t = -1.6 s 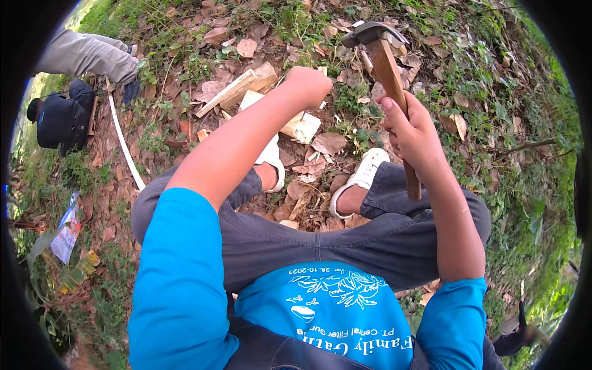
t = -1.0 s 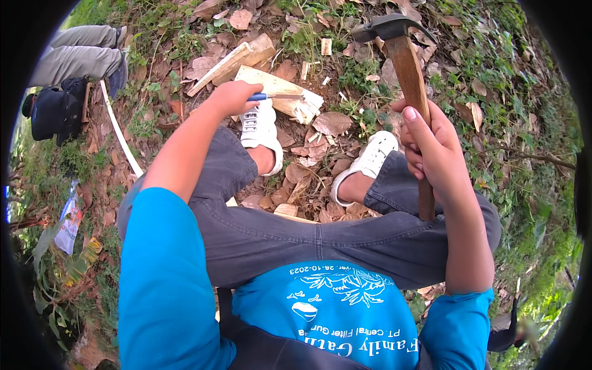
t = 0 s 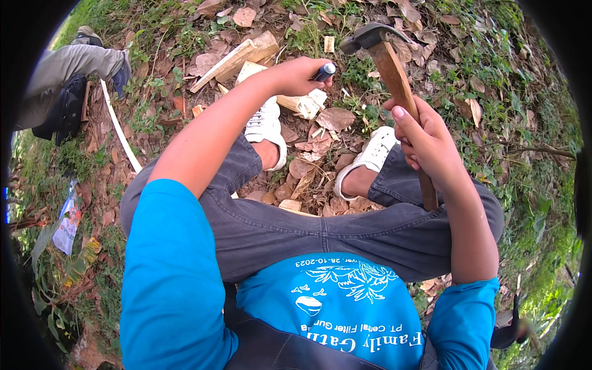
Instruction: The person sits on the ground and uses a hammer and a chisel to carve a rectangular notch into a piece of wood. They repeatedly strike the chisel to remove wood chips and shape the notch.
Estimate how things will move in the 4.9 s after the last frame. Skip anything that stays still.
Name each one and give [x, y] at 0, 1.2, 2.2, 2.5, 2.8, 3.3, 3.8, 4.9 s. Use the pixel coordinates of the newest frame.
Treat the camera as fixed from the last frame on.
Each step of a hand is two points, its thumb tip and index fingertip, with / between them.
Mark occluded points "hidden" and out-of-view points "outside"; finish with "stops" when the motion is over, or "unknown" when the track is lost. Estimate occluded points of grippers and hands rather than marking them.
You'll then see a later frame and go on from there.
claw hammer with wooden handle: [401, 91] [358, 104] [461, 68] [413, 54] [373, 74] [431, 67] [429, 80] [407, 74]
left hand: [321, 84]/[327, 80] [314, 91]/[320, 89] [312, 89]/[320, 85] [314, 88]/[320, 86] [312, 87]/[317, 86] [315, 90]/[321, 86] [300, 88]/[300, 88] [337, 79]/[328, 72]
right hand: [395, 107]/[386, 109] [363, 120]/[367, 113] [404, 94]/[402, 80] [397, 84]/[391, 74] [371, 95]/[374, 88] [416, 84]/[411, 81] [419, 88]/[407, 88] [394, 89]/[387, 88]

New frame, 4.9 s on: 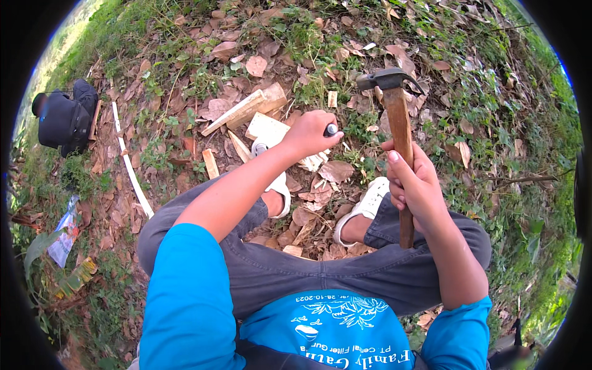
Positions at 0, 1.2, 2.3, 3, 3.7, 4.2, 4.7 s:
claw hammer with wooden handle: [401, 137] [386, 148] [358, 167] [472, 188] [353, 176] [383, 171] [383, 179]
blue-handled chisel: [329, 131] [319, 137] [316, 141] [330, 140] [315, 141] [328, 126] [317, 129]
left hand: [339, 136]/[331, 128] [319, 147]/[324, 142] [322, 151]/[321, 143] [330, 153]/[331, 144] [316, 150]/[320, 145] [334, 122]/[333, 117] [318, 140]/[324, 134]
right hand: [390, 151]/[384, 149] [377, 169]/[371, 163] [357, 186]/[358, 181] [434, 204]/[428, 181] [350, 192]/[352, 185] [372, 189]/[369, 178] [373, 199]/[367, 187]

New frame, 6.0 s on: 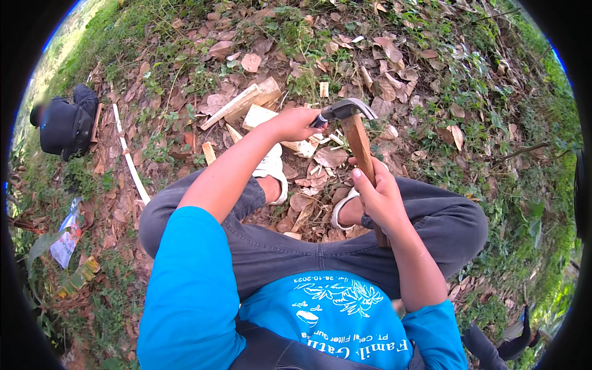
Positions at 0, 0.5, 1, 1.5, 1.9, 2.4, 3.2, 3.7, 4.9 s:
claw hammer with wooden handle: [362, 155] [356, 147] [397, 121] [390, 135] [377, 143] [369, 145] [362, 150] stops
blue-handled chisel: [316, 122] [314, 130] [307, 131] [314, 122] [314, 120] [328, 102] [314, 94] [313, 126] [310, 119]
left hand: [318, 131]/[320, 126] [314, 138]/[318, 132] [309, 140]/[313, 135] [316, 133]/[319, 128] [316, 130]/[318, 126] [334, 108]/[335, 101] [320, 97]/[320, 92] [312, 132]/[313, 127] [312, 129]/[317, 124]
right hand: [357, 170]/[353, 162] [348, 159]/[350, 153] [372, 139]/[371, 130] [374, 148]/[368, 143] [364, 157]/[359, 151] [357, 161]/[351, 156] [350, 165]/[345, 158] stops

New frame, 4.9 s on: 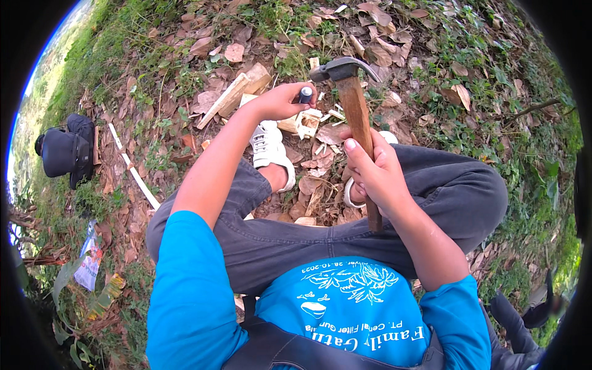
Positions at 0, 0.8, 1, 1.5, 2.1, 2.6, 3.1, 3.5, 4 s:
claw hammer with wooden handle: [358, 125] [356, 127] [356, 127] [342, 127] [380, 92] [379, 109] [368, 116] [364, 116] [370, 105]
right hand: [349, 142]/[343, 140] [347, 145]/[341, 138] [346, 146]/[341, 140] [342, 146]/[343, 136] [363, 114]/[358, 104] [366, 118]/[360, 115] [357, 126]/[352, 123] stops

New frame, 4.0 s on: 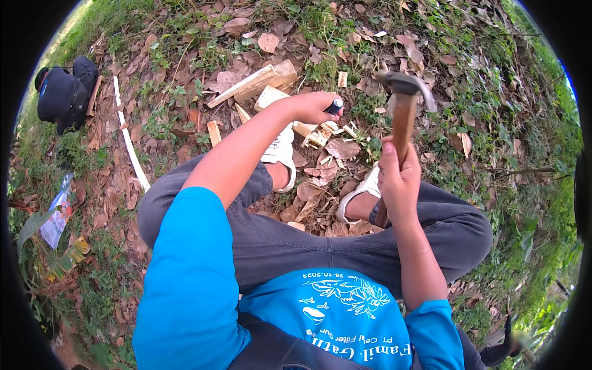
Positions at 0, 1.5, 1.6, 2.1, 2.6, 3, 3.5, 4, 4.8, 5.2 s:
claw hammer with wooden handle: [401, 134] [384, 142] [384, 141] [394, 132] [402, 134] [392, 135] [395, 148] [388, 146] [371, 136] [394, 134]
blue-handled chisel: [334, 107] [334, 100] [335, 101] [335, 105] [335, 107] [325, 107] [293, 106] [340, 106] [337, 108] [334, 103]
left hand: [336, 119]/[337, 115] [337, 110]/[340, 105] [337, 110]/[340, 106] [339, 115]/[341, 110] [338, 116]/[341, 111] [323, 113]/[325, 109] [286, 111]/[290, 102] [340, 105]/[346, 96] [347, 118]/[351, 111] [339, 109]/[343, 103]
right hand: [386, 146]/[382, 145] [375, 150]/[368, 148] [376, 149]/[369, 147] [383, 146]/[378, 140] [375, 149]/[375, 143] [379, 145]/[373, 140] [386, 152]/[377, 150] [380, 151]/[371, 149] [366, 151]/[369, 146] [377, 147]/[376, 142]

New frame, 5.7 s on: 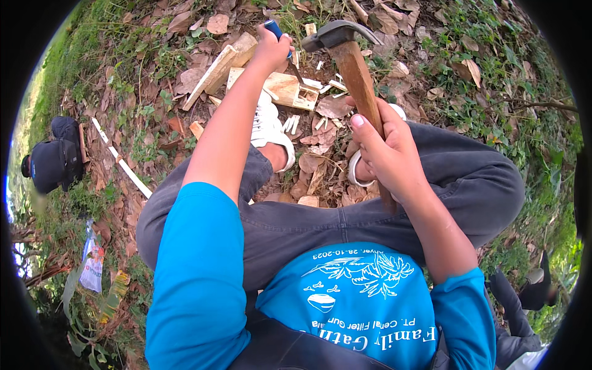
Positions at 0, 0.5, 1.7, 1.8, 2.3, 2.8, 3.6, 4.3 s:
claw hammer with wooden handle: [361, 92] [393, 88] [400, 98] [392, 99] [395, 96] [461, 98] [440, 96] [418, 96]
blue-handled chisel: [283, 43] [302, 42] [359, 92] [329, 55] [327, 42] [420, 95] [399, 108] [382, 113]
pale notched wood block: [279, 88] [279, 88] [279, 88] [279, 88] [279, 88] [279, 88] [272, 97] [267, 85]
left hand: [289, 34]/[273, 26] [314, 27]/[299, 26] [368, 95]/[365, 88] [354, 55]/[346, 55] [346, 46]/[334, 39] [423, 103]/[436, 84] [267, 118]/[277, 80] [277, 100]/[271, 71]
right hand: [354, 118]/[349, 104] [391, 114]/[376, 101] [394, 118]/[379, 107] [390, 120]/[375, 107] [386, 111]/[379, 98] [436, 81]/[449, 79] [414, 89]/[423, 81] [391, 92]/[403, 81]

